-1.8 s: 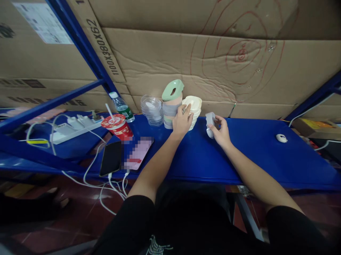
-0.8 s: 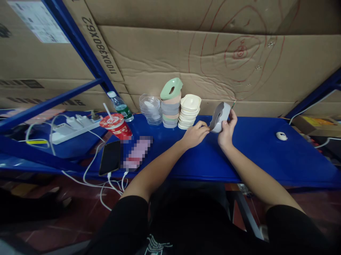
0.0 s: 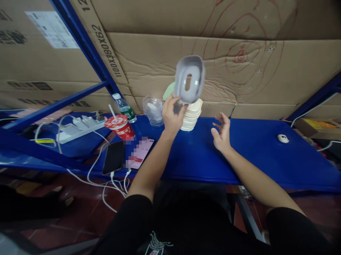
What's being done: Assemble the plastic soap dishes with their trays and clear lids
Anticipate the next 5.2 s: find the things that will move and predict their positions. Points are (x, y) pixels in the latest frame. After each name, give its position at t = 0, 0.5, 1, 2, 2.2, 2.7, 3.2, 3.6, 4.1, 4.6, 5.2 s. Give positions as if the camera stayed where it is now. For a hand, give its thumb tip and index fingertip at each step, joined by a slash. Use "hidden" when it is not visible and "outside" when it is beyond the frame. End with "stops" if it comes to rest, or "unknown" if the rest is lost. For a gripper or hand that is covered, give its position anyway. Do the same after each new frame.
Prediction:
gray slotted soap tray: (189, 79) (172, 85) (171, 86) (170, 87) (169, 88) (170, 87) (170, 87) (170, 87) (170, 87) (158, 97) (154, 101)
cream soap dish base: (195, 105) (195, 105) (195, 105) (195, 105) (195, 105) (195, 105) (193, 104) (198, 99) (216, 119) (204, 137) (201, 137)
left hand: (185, 105)/(180, 98) (172, 96)/(162, 88) (177, 96)/(162, 84) (177, 97)/(158, 83) (178, 97)/(156, 83) (175, 102)/(156, 90) (180, 111)/(164, 100) (180, 113)/(165, 101) (185, 113)/(173, 102) (171, 101)/(160, 92) (157, 104)/(150, 97)
right hand: (211, 130)/(222, 112) (205, 131)/(213, 115) (204, 132)/(210, 117) (202, 134)/(206, 119) (201, 134)/(206, 118) (202, 129)/(205, 116) (193, 112)/(194, 109) (201, 108)/(201, 107) (228, 111)/(226, 117) (210, 134)/(216, 139) (207, 137)/(208, 136)

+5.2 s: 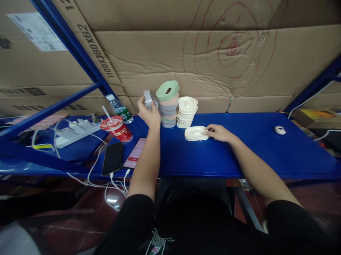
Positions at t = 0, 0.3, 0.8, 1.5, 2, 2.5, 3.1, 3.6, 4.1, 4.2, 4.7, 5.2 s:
gray slotted soap tray: (148, 100) (137, 90) (194, 117) (198, 132) (197, 134) (196, 135) (196, 135) (196, 135) (196, 135) (196, 135) (197, 136) (220, 124)
cream soap dish base: (197, 133) (196, 133) (192, 141) (192, 141) (192, 141) (192, 141) (192, 141) (192, 141) (192, 141) (192, 141) (193, 142) (217, 129)
clear plastic lid: (147, 105) (147, 105) (147, 105) (147, 105) (147, 105) (148, 104) (141, 94) (168, 110) (196, 127) (195, 130) (196, 133) (219, 121)
left hand: (152, 103)/(144, 96) (144, 97)/(138, 91) (176, 112)/(178, 111) (188, 125)/(189, 127) (187, 125)/(185, 130) (152, 115)/(148, 107) (147, 107)/(145, 104) unknown
right hand: (204, 133)/(205, 132) (204, 135)/(203, 131) (211, 120)/(206, 118) (206, 128)/(209, 135) (206, 131)/(209, 138) (204, 131)/(209, 138) (203, 131)/(210, 138) (213, 118)/(213, 111) (205, 123)/(210, 133) (205, 125)/(210, 134) (205, 128)/(210, 130) (220, 125)/(223, 118)

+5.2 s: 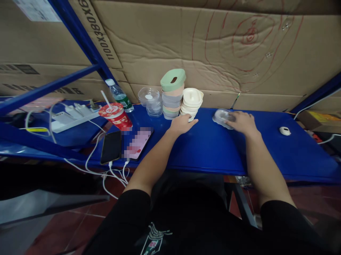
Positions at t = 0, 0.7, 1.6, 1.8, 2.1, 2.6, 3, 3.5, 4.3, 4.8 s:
gray slotted soap tray: (224, 120) (244, 116) stops
clear plastic lid: (224, 116) (244, 113) stops
cream soap dish base: (193, 96) (194, 99) (220, 95) (229, 93) (214, 101) (195, 134) stops
green slotted soap tray: (173, 79) (173, 79) (173, 79) (173, 79) (173, 79) (169, 74) (162, 73) (169, 76) (183, 81) (186, 82)
pink slotted soap tray: (174, 91) (174, 91) (174, 91) (174, 91) (174, 91) (171, 83) (164, 82) (170, 85) (180, 92) (183, 94)
stack of pastel soap trays: (172, 106) (172, 106) (172, 106) (172, 106) (169, 103) (170, 99) (173, 100) (174, 99) (177, 101) (178, 103)
stack of cream soap dish bases: (189, 110) (189, 110) (189, 110) (189, 110) (189, 110) (210, 115) (210, 116) (208, 116) stops
left hand: (197, 120)/(191, 118) (188, 110)/(189, 102) (188, 107)/(181, 90) (189, 108)/(182, 90) (189, 106)/(180, 90) (186, 105)/(172, 85) (168, 96)/(153, 85) (173, 100)/(159, 87) (181, 102)/(170, 91) (184, 103)/(172, 92)
right hand: (223, 121)/(227, 114) (210, 123)/(215, 111) (215, 112)/(218, 99) (227, 109)/(229, 97) (220, 113)/(219, 106) (213, 122)/(214, 116) (212, 125)/(216, 116) (209, 125)/(210, 116) (206, 126)/(210, 106) (209, 126)/(207, 109)

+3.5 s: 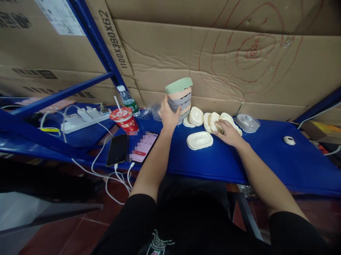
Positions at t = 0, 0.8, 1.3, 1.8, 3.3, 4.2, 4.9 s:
green slotted soap tray: (179, 85) (191, 89) (194, 90) (194, 90) (193, 90) (197, 90) (202, 84)
clear plastic lid: (157, 111) (157, 111) (157, 111) (157, 111) (165, 109) stops
pink slotted soap tray: (180, 93) (188, 100) (189, 101) (190, 101) (194, 97) stops
left hand: (179, 107)/(167, 94) (187, 108)/(177, 98) (189, 109)/(179, 99) (191, 111)/(179, 98) (166, 109)/(166, 105) (200, 96)/(192, 87) (207, 95)/(197, 87)
right hand: (213, 132)/(214, 122) (210, 132)/(214, 113) (213, 132)/(212, 116) (211, 132)/(212, 116) (212, 131)/(212, 121) (211, 131)/(211, 122) (213, 128)/(215, 117)

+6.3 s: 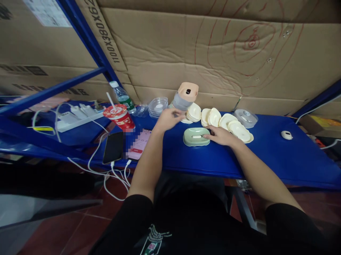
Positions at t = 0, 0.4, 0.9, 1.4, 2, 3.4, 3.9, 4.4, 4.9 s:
cream soap dish base: (196, 145) (196, 145) (196, 145) (196, 145) (196, 145) (205, 151) (247, 161) (264, 142) hidden
green slotted soap tray: (197, 136) (197, 137) (197, 137) (197, 137) (197, 137) (204, 143) (248, 154) (266, 135) (263, 124)
clear plastic lid: (158, 106) (158, 104) (160, 93) (200, 122) (196, 132) (206, 139) (250, 150) (267, 131) (264, 121)
left hand: (186, 125)/(185, 118) (161, 113)/(162, 107) (159, 100)/(153, 94) (194, 112)/(194, 113) (190, 127)/(188, 132) (200, 130)/(200, 135) (200, 134)/(199, 129) stops
right hand: (202, 136)/(204, 129) (203, 136)/(204, 130) (204, 131)/(205, 125) (211, 123)/(209, 114) (203, 132)/(203, 127) (205, 149)/(200, 138) (256, 158)/(248, 149) (272, 140)/(267, 135) (262, 126)/(261, 117)

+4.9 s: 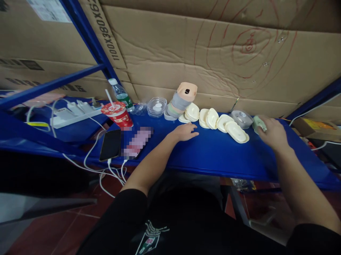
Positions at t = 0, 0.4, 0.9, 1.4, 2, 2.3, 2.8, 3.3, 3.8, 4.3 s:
cream soap dish base: (235, 132) (235, 132) (234, 133) (199, 132) (190, 141) stops
pink slotted soap tray: (187, 91) (187, 91) (187, 91) (187, 91) (187, 91) (187, 91) (194, 76) (199, 111) (194, 134) (192, 138)
left hand: (198, 134)/(196, 128) (197, 133)/(196, 128) (198, 133)/(196, 128) (201, 127)/(201, 120) (193, 131)/(198, 129) (194, 131)/(199, 131) (198, 128)/(200, 126) (187, 110)/(185, 103) (189, 128)/(181, 135) (187, 135)/(180, 136)
right hand: (258, 126)/(257, 118) (217, 126)/(223, 122) (227, 131)/(228, 125) (205, 124)/(212, 114) (205, 119)/(207, 110) (195, 102)/(194, 91) (197, 94)/(196, 93) (209, 114)/(210, 122) (204, 130)/(209, 138) (200, 134)/(206, 140)

